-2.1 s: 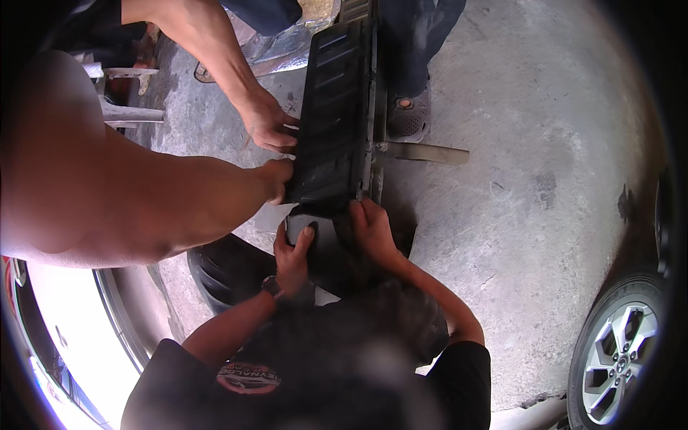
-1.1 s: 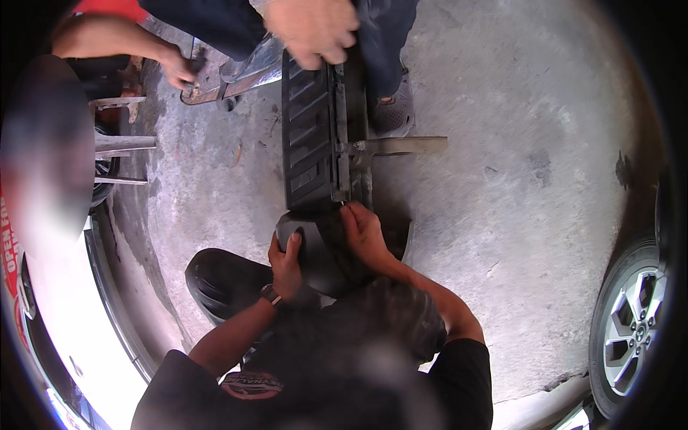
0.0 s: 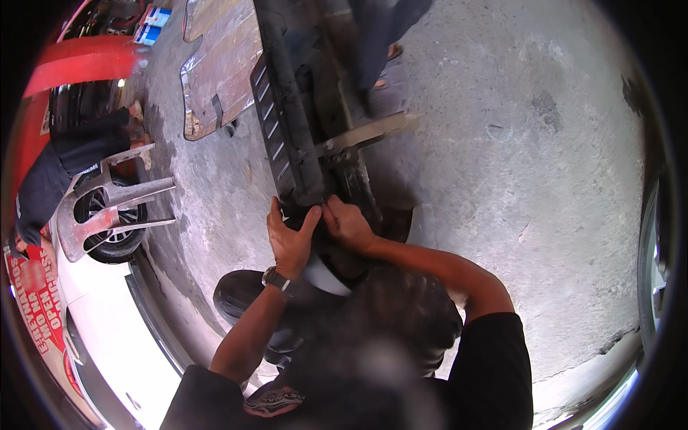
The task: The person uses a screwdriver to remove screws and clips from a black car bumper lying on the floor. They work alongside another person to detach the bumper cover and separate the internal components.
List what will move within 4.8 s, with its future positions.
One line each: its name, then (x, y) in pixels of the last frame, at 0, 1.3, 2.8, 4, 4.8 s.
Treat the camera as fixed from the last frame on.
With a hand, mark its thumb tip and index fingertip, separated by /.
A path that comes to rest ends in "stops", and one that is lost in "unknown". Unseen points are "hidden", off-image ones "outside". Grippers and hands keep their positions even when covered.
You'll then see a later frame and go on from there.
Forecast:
black car bumper: (317, 145) (292, 166) (314, 149) (318, 149) (317, 159)
small metal screwdriver: hidden (296, 207) hidden (318, 222) (316, 220)
left hand: (317, 210)/(276, 198) (257, 219)/(273, 208) (281, 196)/(301, 192) (277, 207)/(296, 206) (278, 211)/(295, 209)
right hand: (323, 209)/(328, 207) (297, 218)/(306, 218) (314, 200)/(322, 203) (311, 214)/(316, 226) (305, 212)/(314, 229)

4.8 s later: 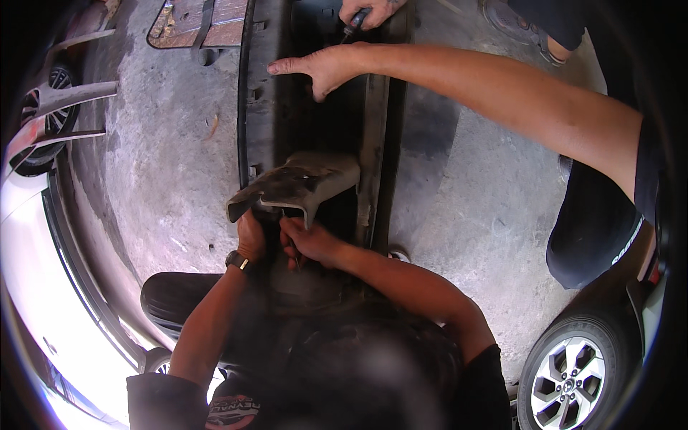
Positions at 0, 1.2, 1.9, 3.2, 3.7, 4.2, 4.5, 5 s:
black car bumper: (310, 145) (315, 141) (324, 130) (326, 128) (331, 126) (327, 147) (321, 171) (322, 183)
small metal screwdriver: (290, 234) (292, 227) (296, 220) (297, 218) (296, 215) (301, 223) (303, 228) (307, 232)
left hand: (242, 198)/(259, 192) (242, 195)/(263, 193) (250, 191)/(268, 201) (248, 191)/(268, 203) (239, 195)/(263, 195) (271, 223)/(293, 224) (271, 224)/(296, 230) (273, 232)/(293, 236)
right hand: (281, 220)/(285, 243) (286, 212)/(293, 237) (298, 221)/(297, 239) (297, 223)/(299, 239) (295, 219)/(299, 236) stops

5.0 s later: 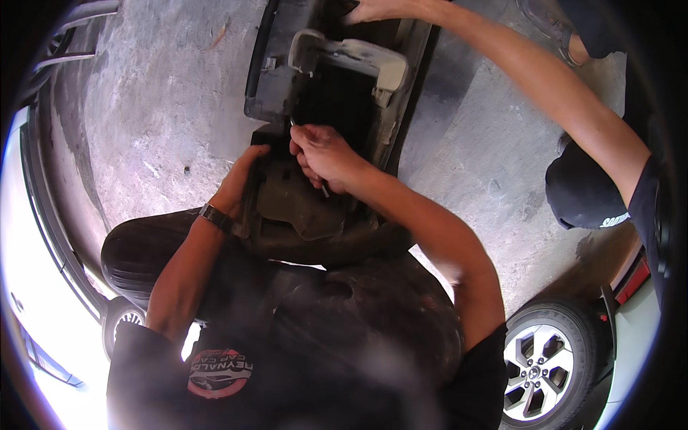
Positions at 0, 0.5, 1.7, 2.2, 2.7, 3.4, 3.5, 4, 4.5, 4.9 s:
black car bumper: (328, 102) (331, 104) (333, 105) (340, 76) (340, 63) (349, 65) (343, 70) (340, 68) stops
small metal screwdriver: (304, 148) (320, 117) (309, 142) (309, 149) (297, 138) (293, 130) (296, 132) (302, 130) (304, 131) (297, 135)
right hand: (291, 131)/(295, 152) (335, 149)/(330, 123) (327, 155)/(332, 159) (310, 161)/(306, 157) (308, 159)/(308, 144) (297, 150)/(304, 148) (305, 146)/(311, 146) (306, 138)/(319, 142) (308, 138)/(319, 142) (301, 143)/(312, 146)

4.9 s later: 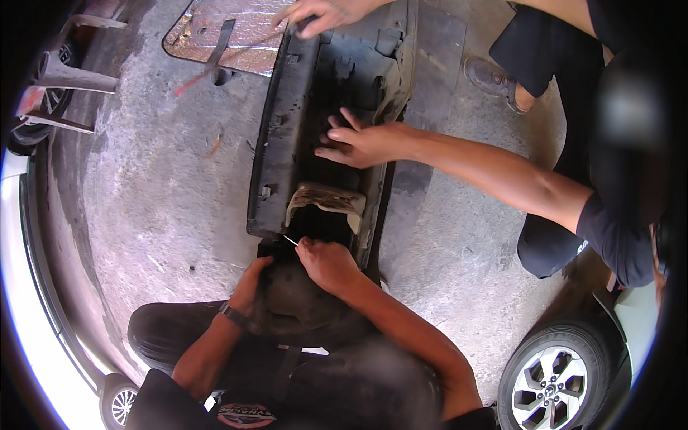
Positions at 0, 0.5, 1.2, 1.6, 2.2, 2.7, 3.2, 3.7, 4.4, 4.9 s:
black car bumper: (323, 177) (322, 179) (313, 216) (306, 214) (313, 199) (314, 201) (318, 205) (322, 206) (316, 207) (316, 203)
left hand: (269, 258)/(285, 262) (267, 258)/(282, 263) (265, 254)/(279, 258) (264, 253)/(279, 257) (268, 254)/(284, 256) (267, 252)/(283, 252) (267, 241)/(285, 240) (268, 242)/(285, 242) (259, 237)/(274, 238) (261, 228)/(277, 232)
right hand: (299, 250)/(307, 251) (300, 250)/(309, 251) (295, 244)/(309, 251) (293, 244)/(307, 250) (297, 245)/(310, 251) (303, 247)/(314, 251) (296, 253)/(302, 258) (312, 263)/(315, 266) (298, 243)/(309, 251) (292, 250)/(295, 254)

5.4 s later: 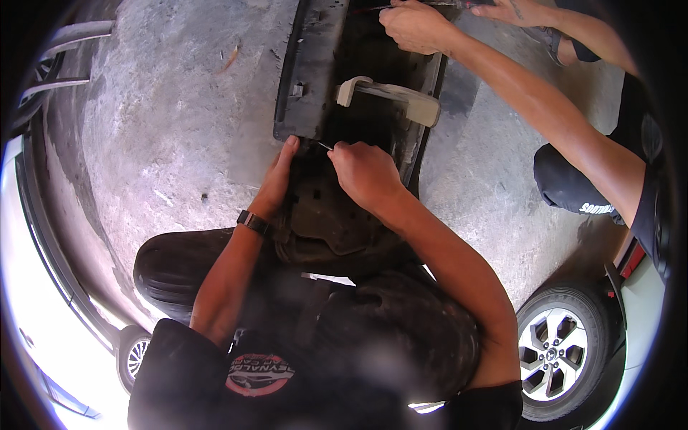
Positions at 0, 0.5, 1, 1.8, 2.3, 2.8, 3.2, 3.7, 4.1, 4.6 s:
black car bumper: (349, 118) (354, 116) (359, 98) (342, 87) (341, 86) (341, 86) (343, 81) (342, 81) (341, 84) (345, 80)
left hand: (286, 141)/(298, 143) (300, 149)/(295, 148) (317, 148)/(304, 140) (302, 152)/(295, 149) (307, 157)/(302, 153) (306, 154)/(301, 151) (302, 150)/(298, 148) stops
right hand: (331, 153)/(343, 162) (313, 160)/(316, 161) (328, 164)/(330, 166) (303, 164)/(306, 167) (304, 165)/(305, 169) (306, 162)/(307, 167) (309, 164)/(311, 167) stops

